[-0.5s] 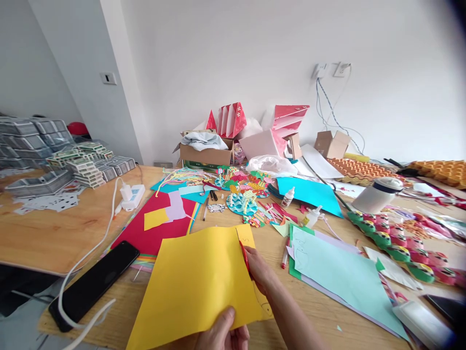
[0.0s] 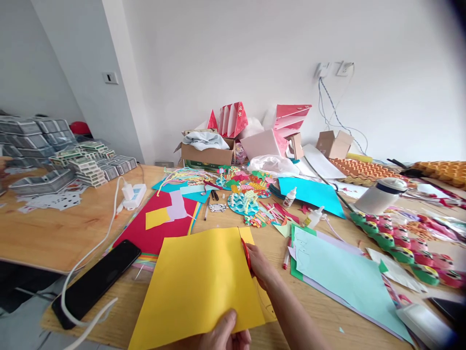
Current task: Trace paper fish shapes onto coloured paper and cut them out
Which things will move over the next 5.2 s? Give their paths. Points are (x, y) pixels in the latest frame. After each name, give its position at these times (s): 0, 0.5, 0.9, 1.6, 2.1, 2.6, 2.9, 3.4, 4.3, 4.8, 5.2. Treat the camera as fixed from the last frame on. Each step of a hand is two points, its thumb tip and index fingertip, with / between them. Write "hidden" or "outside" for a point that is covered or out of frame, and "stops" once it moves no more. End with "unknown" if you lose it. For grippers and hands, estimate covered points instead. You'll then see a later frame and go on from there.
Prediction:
red-handled scissors: (247, 255) (256, 258) (252, 251) (210, 224) (203, 223) (288, 274) (284, 277) (280, 279) (273, 280) (270, 275) (276, 268)
large yellow paper sheet: hidden (208, 264) (212, 247) (177, 221) (166, 219) stops
yellow paper strip with fish outline: (262, 287) (262, 287) (262, 287) (262, 287) (262, 287) (262, 287) (262, 287) (262, 287) (261, 281) (255, 274) (265, 293)
right hand: (234, 246)/(237, 254) (249, 243)/(244, 258) (236, 254)/(237, 244) (203, 222)/(205, 219) (201, 225)/(203, 222) (272, 271)/(276, 271) (269, 274)/(274, 273) (267, 275)/(270, 276) (257, 282)/(262, 280) (256, 276)/(259, 274) (263, 268)/(266, 266)

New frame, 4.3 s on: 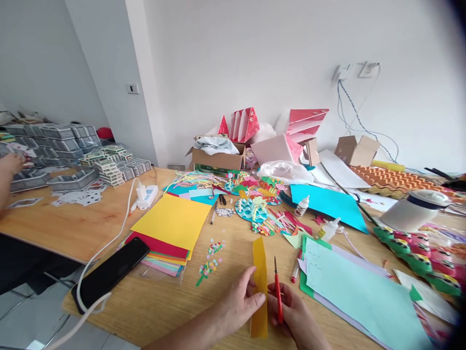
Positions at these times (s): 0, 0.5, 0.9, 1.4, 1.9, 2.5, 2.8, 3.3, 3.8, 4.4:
red-handled scissors: (278, 292) (275, 286) (282, 279) (304, 292) (309, 295) (303, 275) (305, 272) (321, 268) (294, 272) (267, 312)
yellow paper strip with fish outline: (259, 289) (250, 279) (259, 298) (276, 301) (282, 306) (275, 272) (265, 298) (269, 258) (247, 253) (234, 244)
left hand: (264, 297)/(259, 271) (249, 295)/(254, 264) (259, 302)/(265, 268) (206, 230)/(212, 223) (208, 227)/(214, 218) (279, 298)/(281, 273) (269, 304)/(280, 277) (263, 292)/(263, 280) (247, 256)/(243, 250) (242, 247)/(243, 238)
right hand: (261, 292)/(267, 290) (260, 286)/(264, 284) (267, 278)/(271, 277) (286, 288)/(286, 283) (291, 289)/(291, 283) (284, 270)/(289, 266) (286, 267)/(290, 264) (300, 253)/(309, 258) (280, 264)/(279, 265) (258, 299)/(264, 329)

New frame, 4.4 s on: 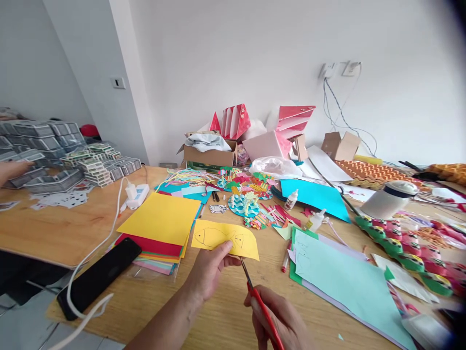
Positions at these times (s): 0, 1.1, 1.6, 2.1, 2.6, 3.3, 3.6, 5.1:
yellow paper strip with fish outline: (225, 238) (232, 245) (233, 245) (232, 246) (233, 249) (235, 253) (231, 250) (221, 264)
left hand: (234, 241)/(235, 233) (238, 248)/(243, 243) (237, 250)/(242, 244) (238, 253)/(245, 249) (240, 256)/(246, 254) (236, 252)/(238, 253) (237, 252)/(238, 258) (208, 241)/(215, 240)
right hand: (250, 290)/(255, 318) (249, 289)/(245, 312) (248, 289)/(251, 314) (250, 290)/(251, 315) (249, 289)/(249, 314) (245, 292)/(249, 318) (246, 292)/(248, 316) (247, 297)/(252, 324)

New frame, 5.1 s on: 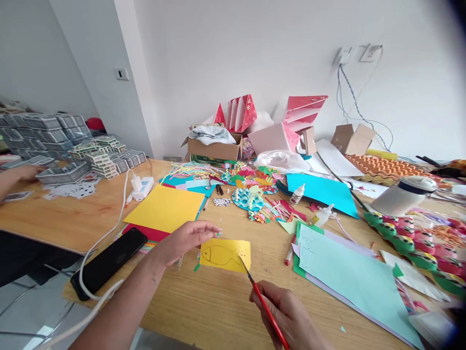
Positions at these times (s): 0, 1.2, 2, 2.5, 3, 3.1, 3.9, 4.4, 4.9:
red-handled scissors: (261, 299) (262, 306) (258, 306) (261, 308) stops
yellow paper strip with fish outline: (225, 255) (227, 264) (233, 270) (234, 277) (232, 277) (232, 277) (232, 282) stops
left hand: (212, 232)/(219, 232) (236, 256)/(236, 250) (239, 261)/(242, 248) (246, 268)/(249, 257) (245, 265)/(243, 262) (245, 264)/(243, 263) (249, 266)/(247, 266) (248, 264)/(247, 266) (249, 270)/(247, 271)
right hand: (251, 287)/(255, 312) (254, 290)/(245, 305) (253, 289)/(240, 302) (251, 288)/(246, 307) (251, 291)/(250, 312) (251, 291)/(250, 313) (250, 292)/(248, 310) (249, 289)/(244, 308) (248, 291)/(244, 309)

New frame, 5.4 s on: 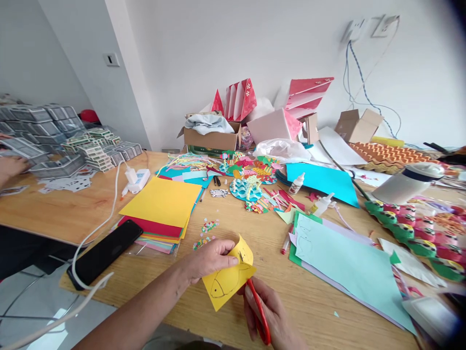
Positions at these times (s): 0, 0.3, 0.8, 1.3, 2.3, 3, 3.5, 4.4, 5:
red-handled scissors: (256, 301) (254, 302) (255, 303) (256, 305) (255, 304) (270, 300) (313, 309) (320, 264) (316, 263)
yellow paper strip with fish outline: (228, 277) (227, 277) (228, 278) (227, 277) (229, 282) (229, 276) (253, 264) (253, 256) (253, 256)
left hand: (245, 263)/(242, 264) (245, 264)/(241, 264) (245, 265)/(243, 266) (241, 263)/(245, 266) (242, 270)/(247, 273) (241, 260)/(239, 264) (256, 249)/(261, 242) (277, 295)/(290, 293) (266, 293)/(276, 288)
right hand: (243, 282)/(238, 300) (241, 284)/(238, 299) (244, 281)/(240, 303) (250, 284)/(239, 300) (242, 282)/(235, 294) (264, 284)/(256, 299) (296, 300)/(297, 303) (324, 271)/(319, 257) (321, 265)/(313, 257)

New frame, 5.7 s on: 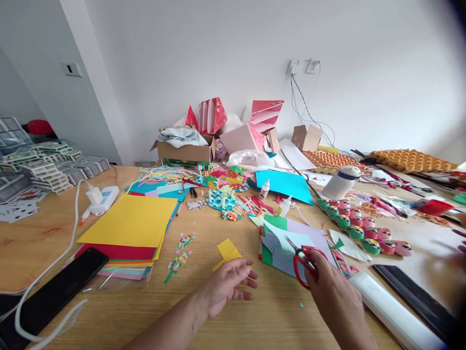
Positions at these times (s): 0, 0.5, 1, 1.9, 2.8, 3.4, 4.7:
red-handled scissors: (302, 261) (283, 307) (303, 312) (293, 291) (265, 304) (247, 313) (241, 303)
light blue paper sheet with fish outlines: (293, 253) (268, 269) (249, 255) (238, 248) (242, 245) (247, 232) (245, 237)
left hand: (250, 268)/(254, 265) (254, 266)/(256, 262) (240, 259)/(248, 250) (223, 258)/(232, 246) (228, 262)/(230, 241) (230, 249)/(231, 236) (229, 253)/(232, 236)
right hand: (308, 267)/(302, 257) (282, 312)/(279, 297) (288, 302)/(288, 295) (275, 280)/(278, 284) unknown

